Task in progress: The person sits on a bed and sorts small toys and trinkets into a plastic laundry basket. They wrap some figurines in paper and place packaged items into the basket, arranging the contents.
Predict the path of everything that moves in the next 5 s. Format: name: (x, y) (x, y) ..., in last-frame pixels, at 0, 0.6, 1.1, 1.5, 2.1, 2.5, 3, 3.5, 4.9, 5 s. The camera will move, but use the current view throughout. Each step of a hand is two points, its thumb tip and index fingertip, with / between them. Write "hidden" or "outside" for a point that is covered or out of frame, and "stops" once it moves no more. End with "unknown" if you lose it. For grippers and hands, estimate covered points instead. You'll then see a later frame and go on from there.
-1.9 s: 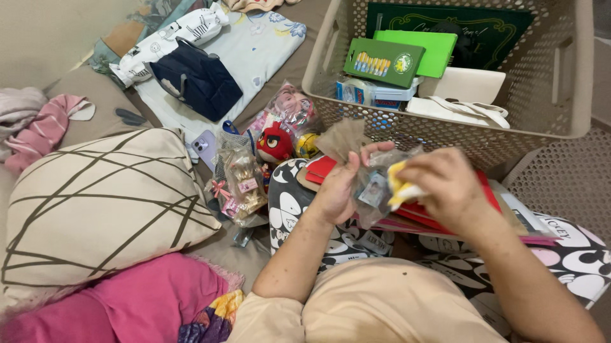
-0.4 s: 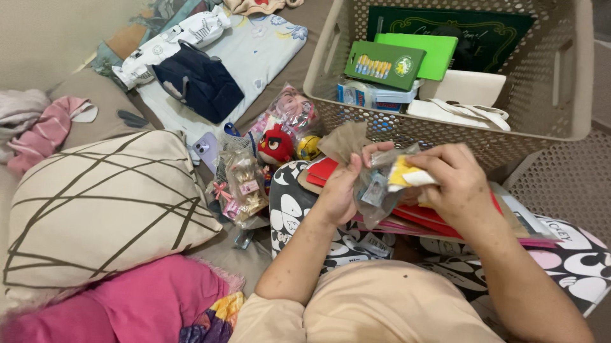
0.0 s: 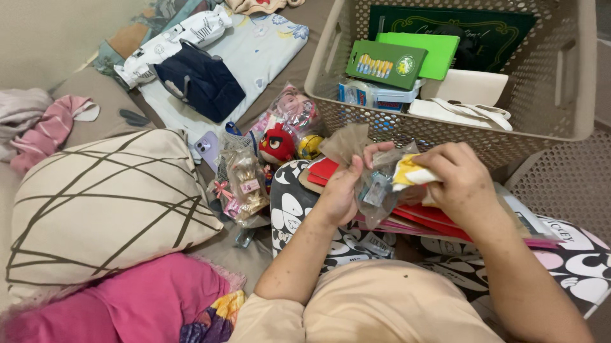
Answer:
blue figurine in clear plastic wrap: (375, 186) (369, 167) (371, 181) (365, 166) (394, 177) (384, 185) (377, 169) (374, 177) stops
yellow and white cloth: (411, 173) (398, 212) (427, 164) (406, 198) (439, 179) (447, 175) (427, 198) (391, 203) (406, 187) (402, 188)
left hand: (353, 153)/(375, 162) (332, 142)/(351, 154) (338, 149)/(356, 161) (321, 141)/(342, 150) (392, 190)/(386, 145) (358, 148)/(368, 149) (341, 138)/(369, 141) (344, 141)/(371, 148) (341, 147)/(368, 142) (341, 145)/(368, 141)
right hand: (427, 180)/(416, 159) (391, 223)/(376, 203) (427, 169)/(419, 153) (398, 203)/(399, 177) (426, 186)/(422, 166) (444, 166)/(446, 151) (398, 215)/(378, 200) (405, 207)/(389, 193) (420, 193)/(400, 175) (416, 197)/(397, 179)

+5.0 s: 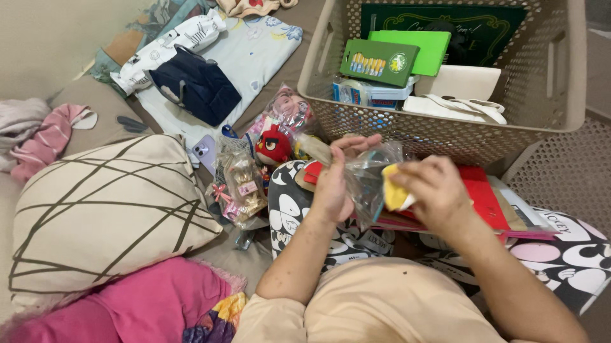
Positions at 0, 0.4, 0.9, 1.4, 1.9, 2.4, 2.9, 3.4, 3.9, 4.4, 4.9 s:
blue figurine in clear plastic wrap: (366, 179) (368, 182) (367, 182) (349, 173) (360, 172) (375, 188) (375, 190) (390, 173) (475, 81) (473, 60) (464, 82)
yellow and white cloth: (395, 189) (394, 197) (393, 197) (447, 169) (456, 173) stops
left hand: (335, 147)/(361, 142) (336, 146)/(364, 142) (333, 146)/(362, 140) (306, 147)/(335, 133) (316, 154)/(335, 162) (372, 176)/(371, 172) (361, 151)/(371, 162) (394, 156)/(397, 145) (477, 85)/(476, 47) (448, 65)/(450, 45) (439, 83)/(443, 80)
right hand: (411, 196)/(392, 179) (402, 199)/(388, 187) (406, 197)/(391, 186) (461, 181)/(450, 156) (371, 232)/(371, 190) (407, 200)/(400, 194) (416, 186)/(406, 186) (417, 194)/(408, 169) (457, 94)/(454, 81) (459, 57)/(456, 44) (464, 79)/(459, 74)

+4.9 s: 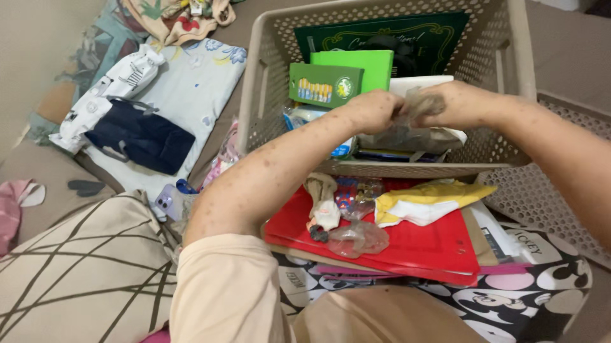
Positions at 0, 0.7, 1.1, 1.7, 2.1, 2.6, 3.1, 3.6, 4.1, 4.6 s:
blue figurine in clear plastic wrap: (418, 124) (427, 144) (431, 153) hidden hidden hidden hidden hidden hidden hidden
bright green plastic case: (361, 66) (361, 66) (361, 66) (334, 65) (326, 66) (331, 67) (343, 86) (342, 83) (327, 75) (325, 72)
light blue flat box: (313, 111) (313, 111) (313, 111) (313, 111) (313, 111) (313, 111) (303, 104) (293, 97) (307, 95) (300, 91)
left hand: (393, 123)/(396, 118) (417, 149)/(426, 147) (412, 159)/(414, 148) (312, 105)/(314, 102) (323, 96)/(301, 78) (306, 85)/(302, 78) (316, 126)/(312, 117) (312, 128)/(311, 121) (314, 134)/(316, 128) (314, 163)/(319, 155)
right hand: (416, 128)/(411, 119) (440, 153)/(432, 143) (443, 159)/(429, 146) (343, 98)/(353, 56) (330, 102)/(330, 54) (348, 78)/(341, 61) (336, 112)/(310, 90) (340, 102)/(312, 76) (344, 111)/(317, 58) (343, 107)/(319, 53)

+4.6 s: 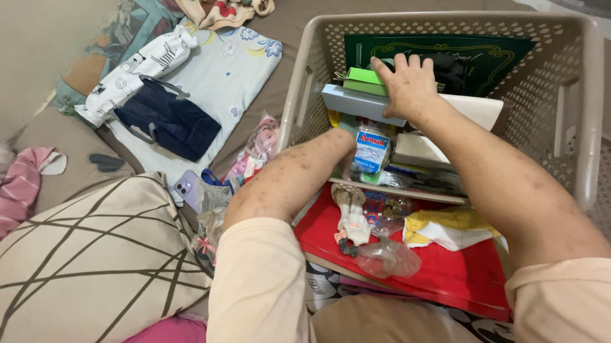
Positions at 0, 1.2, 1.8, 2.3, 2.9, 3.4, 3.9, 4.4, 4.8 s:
dark green crayon box: (365, 87) (363, 92) (360, 95) (361, 94) (371, 91) (362, 99) (381, 77) (384, 74) (381, 83)
bright green plastic case: (368, 76) (365, 80) (362, 84) (365, 83) (389, 85) (366, 88) (383, 65) (386, 62) (382, 67)
light blue flat box: (363, 104) (360, 107) (356, 107) (358, 106) (354, 105) (362, 113) (367, 119) (351, 117) (374, 128)
left hand: (345, 169)/(351, 160) (347, 179)/(367, 164) (368, 142)/(367, 135) (361, 153)/(376, 129) (347, 159)/(355, 143) (352, 129)/(350, 127) (374, 138)/(392, 107) (381, 138)/(412, 121) (363, 130)/(370, 117)
right hand: (388, 118)/(373, 59) (385, 120)/(369, 64) (384, 122)/(368, 69) (381, 119)/(367, 69) (384, 116)/(349, 80) (384, 126)/(367, 77) (399, 96)/(402, 64) (400, 96)/(404, 64) (394, 100)/(397, 65)

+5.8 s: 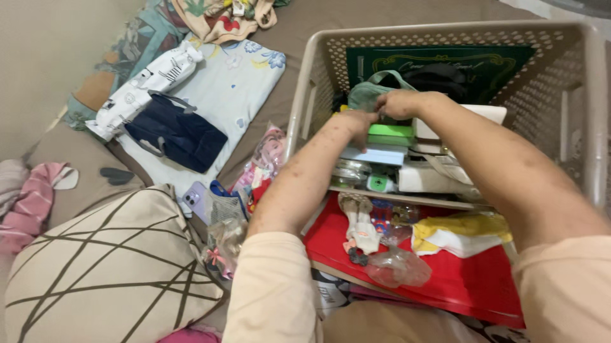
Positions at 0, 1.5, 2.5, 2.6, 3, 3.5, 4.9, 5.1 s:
bright green plastic case: (391, 130) (393, 132) (373, 121) stops
wrapped trinket with magenta bow: hidden (420, 84) (471, 166) (467, 167) (459, 183) (449, 181) (449, 172) (449, 174)
white handbag with straps: (437, 177) (437, 177) (521, 184) (514, 183) (487, 160) (483, 155) (472, 165) (472, 165)
left hand: (361, 153)/(376, 123) (369, 140)/(379, 126) (415, 190)/(440, 182) (416, 185)/(439, 176) (421, 165)/(436, 152) (422, 166)/(440, 154) (443, 192)/(442, 195) (450, 199)/(449, 197)
right hand: (378, 117)/(372, 110) (446, 74)/(436, 63) (495, 154)/(485, 143) (487, 161)/(474, 149) (476, 183)/(458, 171) (464, 184)/(452, 167) (475, 171)/(471, 170) (480, 170)/(472, 170)

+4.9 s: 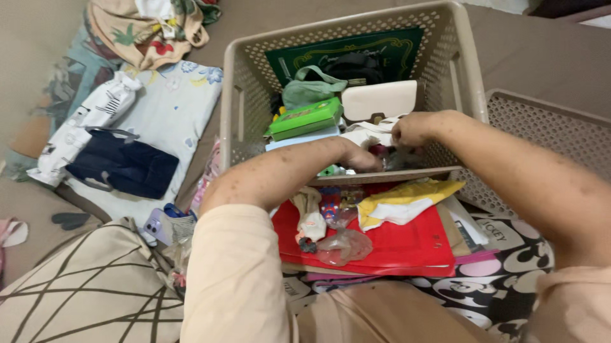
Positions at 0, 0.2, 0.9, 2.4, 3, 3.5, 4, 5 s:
wedding couple figurine: (309, 218) (309, 218) (309, 218) (301, 220) (330, 152) (334, 137) (335, 152) (337, 164)
left hand: (380, 172)/(382, 176) (387, 178)/(389, 176) (389, 176)/(381, 164) (288, 247)/(290, 223) (281, 191)/(274, 179) (316, 157)/(312, 147) (335, 174)/(335, 161) (316, 173)/(320, 172)
right hand: (400, 148)/(398, 147) (403, 146)/(398, 148) (408, 151)/(404, 150) (315, 245)/(292, 237) (332, 179)/(319, 148) (334, 143)/(333, 130) (339, 170)/(328, 153) (342, 168)/(327, 170)

